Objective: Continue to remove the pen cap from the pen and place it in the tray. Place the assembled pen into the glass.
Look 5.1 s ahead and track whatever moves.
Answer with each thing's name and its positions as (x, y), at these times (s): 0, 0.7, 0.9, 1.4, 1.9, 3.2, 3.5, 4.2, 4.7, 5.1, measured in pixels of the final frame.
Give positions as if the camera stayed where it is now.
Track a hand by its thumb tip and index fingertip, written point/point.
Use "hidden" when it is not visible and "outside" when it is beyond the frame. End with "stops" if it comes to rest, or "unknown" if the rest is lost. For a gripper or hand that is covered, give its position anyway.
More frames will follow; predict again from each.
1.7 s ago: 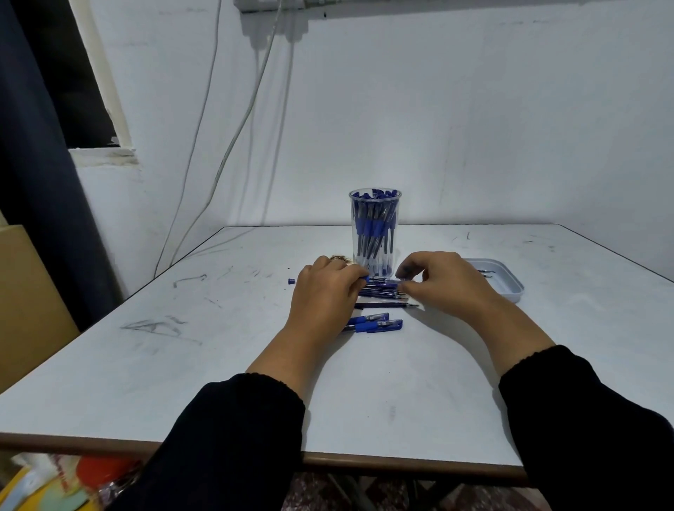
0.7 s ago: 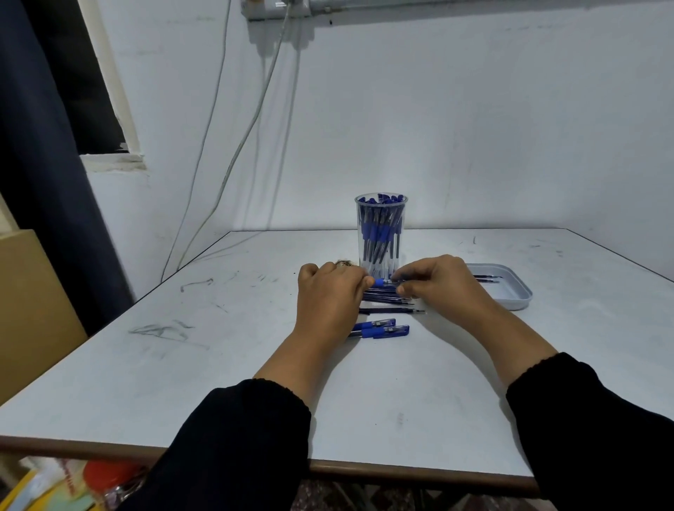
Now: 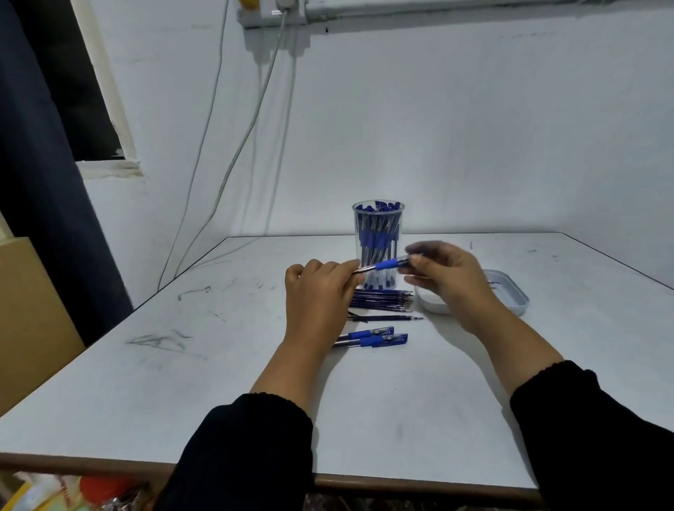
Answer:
blue gel pen: (363, 270) (388, 188) (382, 225) hidden hidden hidden hidden hidden hidden hidden
blue gel pen: (348, 336) (348, 336) (348, 336) (348, 336) (348, 336) (354, 329) (352, 324) (350, 307) stops
blue and clear pen cap: (382, 331) (382, 331) (382, 331) (382, 331) (382, 331) (384, 325) (385, 320) (392, 308) stops
left hand: (357, 275)/(356, 266) (396, 227)/(363, 210) (385, 225)/(362, 211) (385, 228)/(349, 191) (344, 306)/(348, 302) (369, 339)/(363, 328) (368, 329)/(363, 319) (373, 299)/(374, 294) (375, 298)/(377, 301) (382, 299)/(376, 304)
right hand: (413, 260)/(408, 250) (404, 149)/(397, 139) (383, 183)/(380, 184) (383, 193)/(384, 191) (398, 299)/(396, 298) (394, 296)/(392, 300) (383, 289)/(395, 307) (382, 298)/(376, 294) (381, 301)/(376, 297) (385, 304)/(378, 300)

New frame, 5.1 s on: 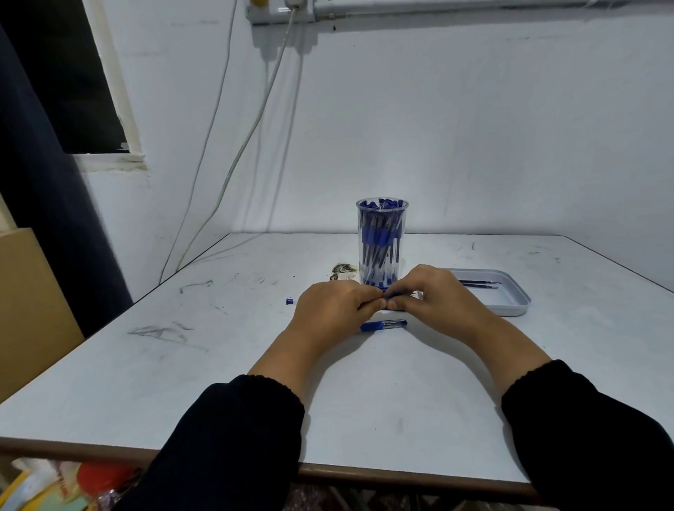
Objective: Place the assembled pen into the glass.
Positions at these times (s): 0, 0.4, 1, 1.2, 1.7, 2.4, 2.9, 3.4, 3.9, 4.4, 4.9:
blue gel pen: (350, 302) (342, 302) (340, 311) (340, 310) (347, 295) (349, 294) (347, 293) (339, 293) (342, 293) (334, 293) (336, 294)
blue and clear pen cap: (394, 302) (394, 302) (395, 314) stops
left hand: (384, 295)/(379, 300) (385, 295)/(385, 290) (375, 320)/(369, 316) (378, 319)/(367, 316) (364, 294)/(373, 282) (373, 288)/(376, 287) (371, 286)/(374, 282) (367, 276)/(367, 284) (367, 289)/(387, 277) (357, 280)/(376, 271) (361, 282)/(378, 274)
right hand: (387, 300)/(380, 296) (392, 298)/(384, 296) (399, 307)/(394, 303) (398, 306)/(393, 303) (384, 285)/(381, 295) (383, 297)/(386, 293) (386, 280)/(381, 288) (397, 285)/(394, 278) (402, 285)/(395, 283) (422, 303)/(407, 306) (415, 307)/(394, 293)

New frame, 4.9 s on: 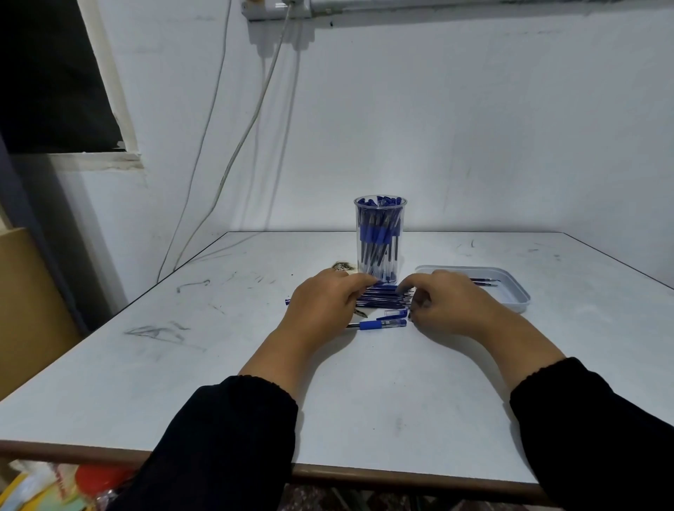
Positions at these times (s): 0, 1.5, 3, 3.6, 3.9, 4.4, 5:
blue gel pen: (334, 293) (307, 274) (337, 288) (339, 290) (339, 290) (330, 284) (327, 283)
blue ink refill: (483, 284) (483, 284) (451, 284) (452, 290) (454, 278) (403, 273) (408, 273)
left hand: (359, 281)/(376, 272) (324, 270)/(338, 259) (357, 283)/(373, 277) (361, 287)/(375, 280) (365, 284)/(376, 275) (356, 274)/(357, 274) (352, 271)/(351, 271)
right hand: (413, 305)/(393, 291) (409, 275)/(403, 279) (476, 292)/(460, 284) (469, 293)/(451, 285) (473, 278)/(456, 273) (412, 270)/(393, 267) (422, 270)/(400, 269)

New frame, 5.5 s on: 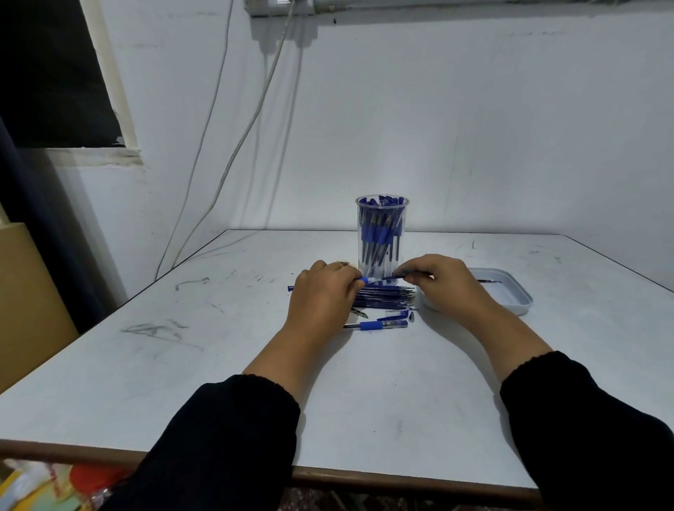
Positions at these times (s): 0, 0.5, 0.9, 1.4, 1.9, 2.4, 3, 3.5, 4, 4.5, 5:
blue gel pen: (332, 283) (329, 283) (334, 284) (343, 286) (339, 285) (341, 284) (347, 283) (348, 282) (348, 282) (349, 283) (341, 282)
blue ink refill: (403, 276) (397, 278) (391, 280) (380, 284) hidden hidden hidden hidden hidden hidden hidden
small silver pen tip: (412, 317) (412, 317) (412, 317) (412, 317) (411, 314) (393, 278) (392, 279) (391, 279) (390, 279) (390, 281) (385, 279)
left hand: (360, 273)/(359, 272) (354, 271)/(356, 270) (360, 273)/(362, 273) (368, 280)/(368, 279) (365, 276)/(366, 275) (364, 275)/(364, 276) (367, 278)/(365, 276) (370, 278)/(368, 277) (371, 278)/(369, 278) (372, 280)/(370, 278) (362, 278)/(361, 277)
right hand: (411, 274)/(393, 270) (419, 278)/(412, 269) (411, 270)/(407, 282) (397, 272)/(398, 294) (411, 306)/(409, 309) (399, 278)/(396, 274) (391, 263)/(386, 283) (389, 263)/(385, 290) (388, 271)/(384, 284) (386, 267)/(386, 296) (389, 272)/(385, 277)

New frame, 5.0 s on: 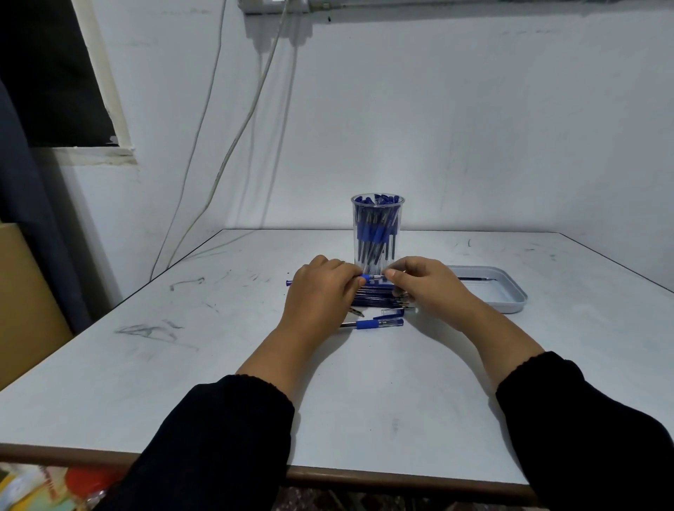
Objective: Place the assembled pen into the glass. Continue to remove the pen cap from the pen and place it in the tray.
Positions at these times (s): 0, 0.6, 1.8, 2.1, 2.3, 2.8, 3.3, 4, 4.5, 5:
blue gel pen: (337, 280) (333, 280) (349, 281) (347, 277) (345, 276) (346, 276) (347, 278) (410, 224) (404, 182) (387, 229)
blue and clear pen cap: (390, 315) (389, 314) (386, 281) (382, 278) (381, 277) (382, 277) (382, 278) (446, 214) (414, 139) hidden
left hand: (358, 277)/(357, 275) (357, 276)/(355, 277) (356, 282)/(365, 276) (358, 270)/(358, 266) (357, 267)/(354, 272) (359, 271)/(357, 268) (360, 266)/(359, 271) (349, 256)/(346, 248) (393, 234)/(350, 192) (383, 233)/(346, 194)
right hand: (385, 271)/(381, 276) (398, 310)/(389, 303) (399, 279)/(391, 277) (392, 276)/(384, 272) (388, 276)/(383, 267) (390, 270)/(386, 268) (386, 282)/(382, 270) (459, 213)/(458, 206) (423, 130)/(412, 126) (385, 189)/(386, 193)

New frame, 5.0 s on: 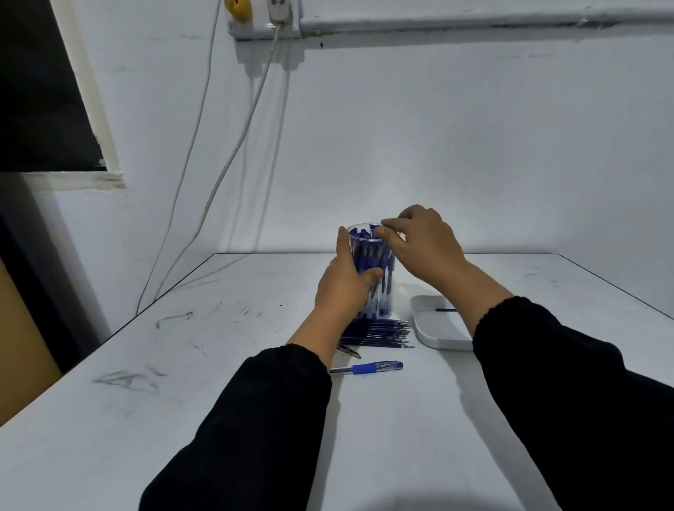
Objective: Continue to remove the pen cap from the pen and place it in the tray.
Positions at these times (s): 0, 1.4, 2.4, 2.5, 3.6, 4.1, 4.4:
blue gel pen: (349, 370) (351, 352) (354, 347) (346, 347) (347, 341) stops
left hand: (379, 267)/(340, 226) (382, 346)/(381, 349) (384, 345)/(378, 352) (384, 344)/(375, 349) (367, 340)/(374, 334) (366, 337)/(364, 333) (369, 339)/(367, 334)
right hand: (381, 223)/(382, 225) (389, 353)/(380, 346) (391, 350)/(383, 342) (393, 349)/(385, 341) (392, 327)/(387, 344) (392, 346)/(388, 324) (393, 328)/(388, 337)

